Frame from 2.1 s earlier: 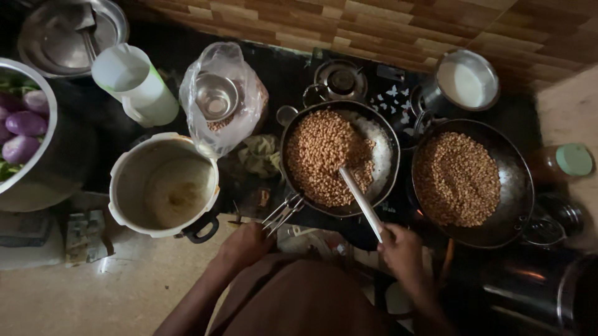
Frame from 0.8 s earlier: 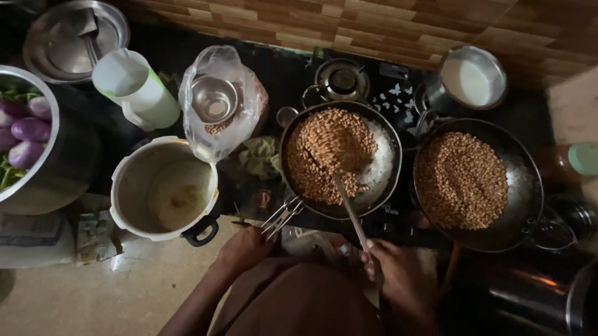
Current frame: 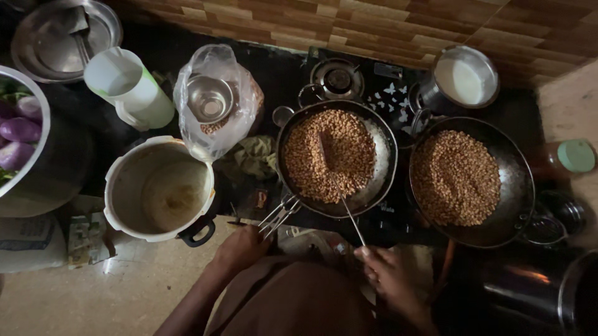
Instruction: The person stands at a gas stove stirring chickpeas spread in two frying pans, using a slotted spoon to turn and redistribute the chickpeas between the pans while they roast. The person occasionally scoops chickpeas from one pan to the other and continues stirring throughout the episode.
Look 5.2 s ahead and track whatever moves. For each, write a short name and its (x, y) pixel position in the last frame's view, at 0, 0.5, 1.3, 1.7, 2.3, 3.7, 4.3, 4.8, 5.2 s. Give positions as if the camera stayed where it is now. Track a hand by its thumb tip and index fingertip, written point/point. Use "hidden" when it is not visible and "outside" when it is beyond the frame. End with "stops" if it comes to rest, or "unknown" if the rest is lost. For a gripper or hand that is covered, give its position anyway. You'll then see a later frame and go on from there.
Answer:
metal slotted spoon: (345, 203) (352, 193) (465, 226) (507, 265) (523, 242) (435, 224) (505, 237) (495, 246) (440, 223)
steel pan-gripping tongs: (278, 217) (275, 216) (333, 229) (384, 232) (381, 230) (376, 231) (375, 228) (376, 231) (378, 233)
left hand: (271, 238)/(262, 241) (272, 236)/(259, 244) (316, 260)/(315, 240) (378, 263)/(374, 248) (379, 261)/(363, 260) (366, 259)/(348, 256) (367, 255)/(347, 253) (365, 264)/(349, 258) (367, 267)/(357, 261)
right hand: (365, 250)/(355, 255) (385, 262)/(368, 265) (465, 305)/(447, 298) outside (548, 329)/(554, 333) (438, 257)/(439, 266) (492, 292)/(492, 291) (501, 315)/(501, 327) (445, 253)/(436, 261)

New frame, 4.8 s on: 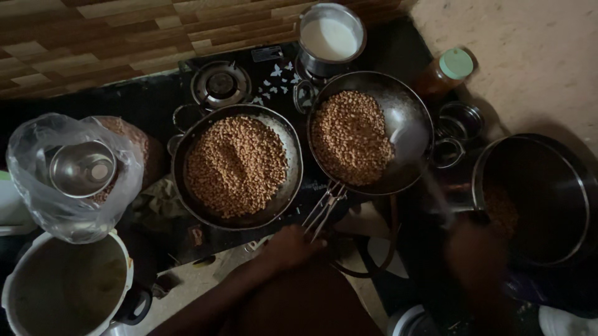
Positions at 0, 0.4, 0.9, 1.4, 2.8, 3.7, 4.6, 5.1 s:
metal slotted spoon: (426, 174) (372, 176) (429, 168) (366, 175) (394, 191) (389, 159) (399, 161) (388, 197)
left hand: (324, 245)/(309, 246) (324, 249)/(316, 245) (322, 246)/(318, 242) (323, 244)/(319, 241) (326, 244)/(315, 247) (326, 243)/(310, 250) (326, 245)/(321, 241) (325, 245)/(315, 246)
right hand: (451, 232)/(456, 241) (387, 202)/(384, 212) (448, 241)/(453, 244) (376, 209)/(378, 216) (420, 222)/(426, 235) (403, 210)/(406, 210) (425, 222)/(425, 223) (415, 244)/(415, 237)

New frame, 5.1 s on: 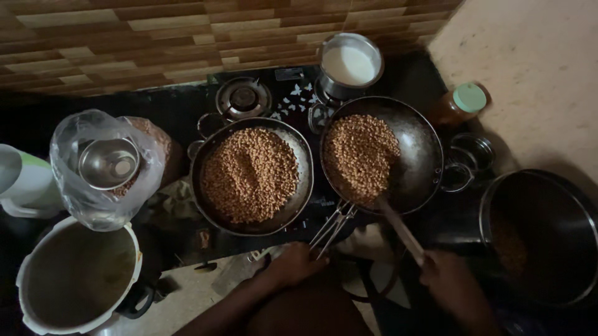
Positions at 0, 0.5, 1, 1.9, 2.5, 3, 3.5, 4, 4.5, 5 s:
metal slotted spoon: (394, 220) (394, 184) (419, 202) (385, 201) (373, 214) (382, 189) (400, 185) (395, 178) (411, 207) (399, 184)
right hand: (419, 271)/(420, 263) (398, 233)/(403, 233) (443, 268)/(444, 277) (396, 241)/(375, 249) (417, 261)/(409, 273) (389, 225)/(400, 228) (407, 246)/(416, 246) (421, 233)/(423, 233) (436, 258)/(437, 261) (408, 237)/(414, 244)

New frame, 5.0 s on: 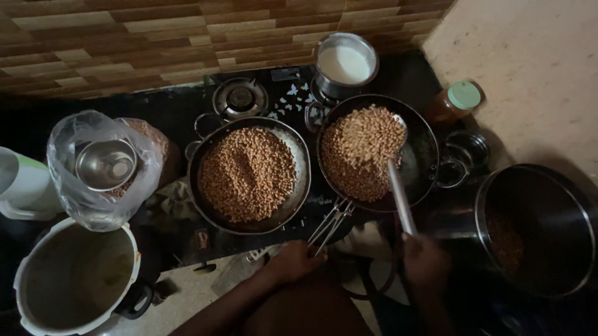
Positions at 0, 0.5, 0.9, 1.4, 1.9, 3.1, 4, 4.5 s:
metal slotted spoon: (395, 182) (414, 213) (377, 187) (358, 203) (379, 190) (396, 181) (405, 200) (379, 197)
right hand: (406, 234)/(411, 241) (438, 266)/(443, 270) (387, 223)/(385, 231) (394, 243)/(383, 258) (396, 221)/(381, 231) (408, 225)/(412, 237) (427, 244)/(432, 257) (408, 242)/(399, 256)

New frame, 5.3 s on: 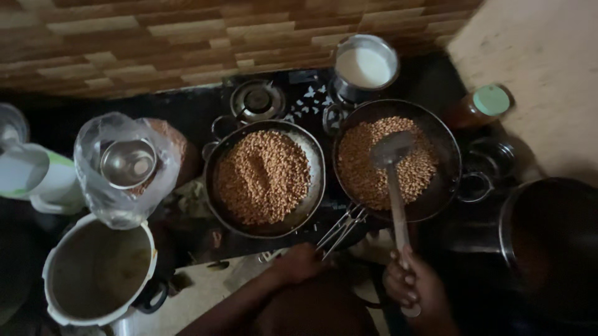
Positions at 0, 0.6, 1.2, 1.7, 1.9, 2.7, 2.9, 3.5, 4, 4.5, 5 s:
metal slotted spoon: (396, 205) (404, 209) (355, 178) (326, 185) (350, 177) (328, 180) (348, 167) (346, 187) (345, 197) (309, 199) (328, 187)
steel pan-gripping tongs: (339, 231) (343, 240) (254, 263) (247, 255) (246, 255) (241, 268) (236, 266) (235, 268) (241, 257) stops
left hand: (332, 263)/(317, 267) (327, 276)/(328, 261) (248, 312)/(257, 280) (249, 297)/(252, 293) (247, 299)/(248, 296) (237, 315)/(239, 302) (230, 317)/(234, 308) (230, 315)/(235, 308) (238, 298)/(237, 295) (244, 293)/(236, 293) (246, 293)/(235, 299)
right hand: (409, 249)/(393, 256) (418, 255)/(398, 265) (402, 234)/(406, 226) (374, 227)/(379, 222) (395, 235)/(401, 233) (370, 242)/(374, 238) (387, 230)/(393, 227) (390, 235)/(396, 230) (391, 241)/(398, 242) (339, 224)/(342, 226) (377, 244)/(378, 237)

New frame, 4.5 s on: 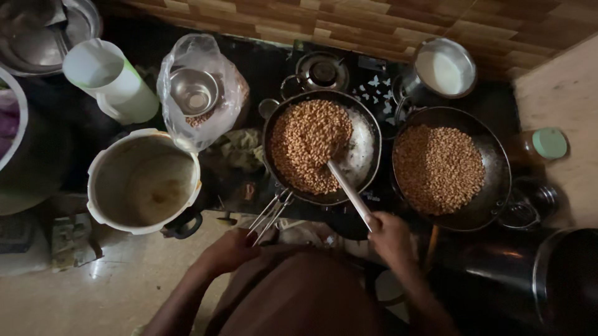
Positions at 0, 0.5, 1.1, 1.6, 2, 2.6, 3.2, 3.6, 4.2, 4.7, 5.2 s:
metal slotted spoon: (344, 183) (369, 176) (334, 195) (319, 201) (337, 186) (347, 180) (394, 156) (398, 169) (408, 164) (394, 169) (336, 194)
left hand: (260, 251)/(252, 248) (262, 251)/(249, 253) (266, 251)/(260, 255) (262, 252)/(244, 261) (262, 251)/(244, 257) (266, 253)/(254, 257) (268, 253)/(257, 259) (268, 251)/(260, 250) (267, 250)/(256, 256) stops
right hand: (367, 215)/(368, 218) (402, 243)/(404, 238) (354, 240)/(358, 236) (366, 261)/(353, 268) (366, 237)/(358, 244) (373, 224)/(383, 226) (429, 208)/(429, 205) (436, 203)/(439, 197) (442, 206)/(444, 208) (435, 220)/(441, 222) (360, 230)/(360, 232)

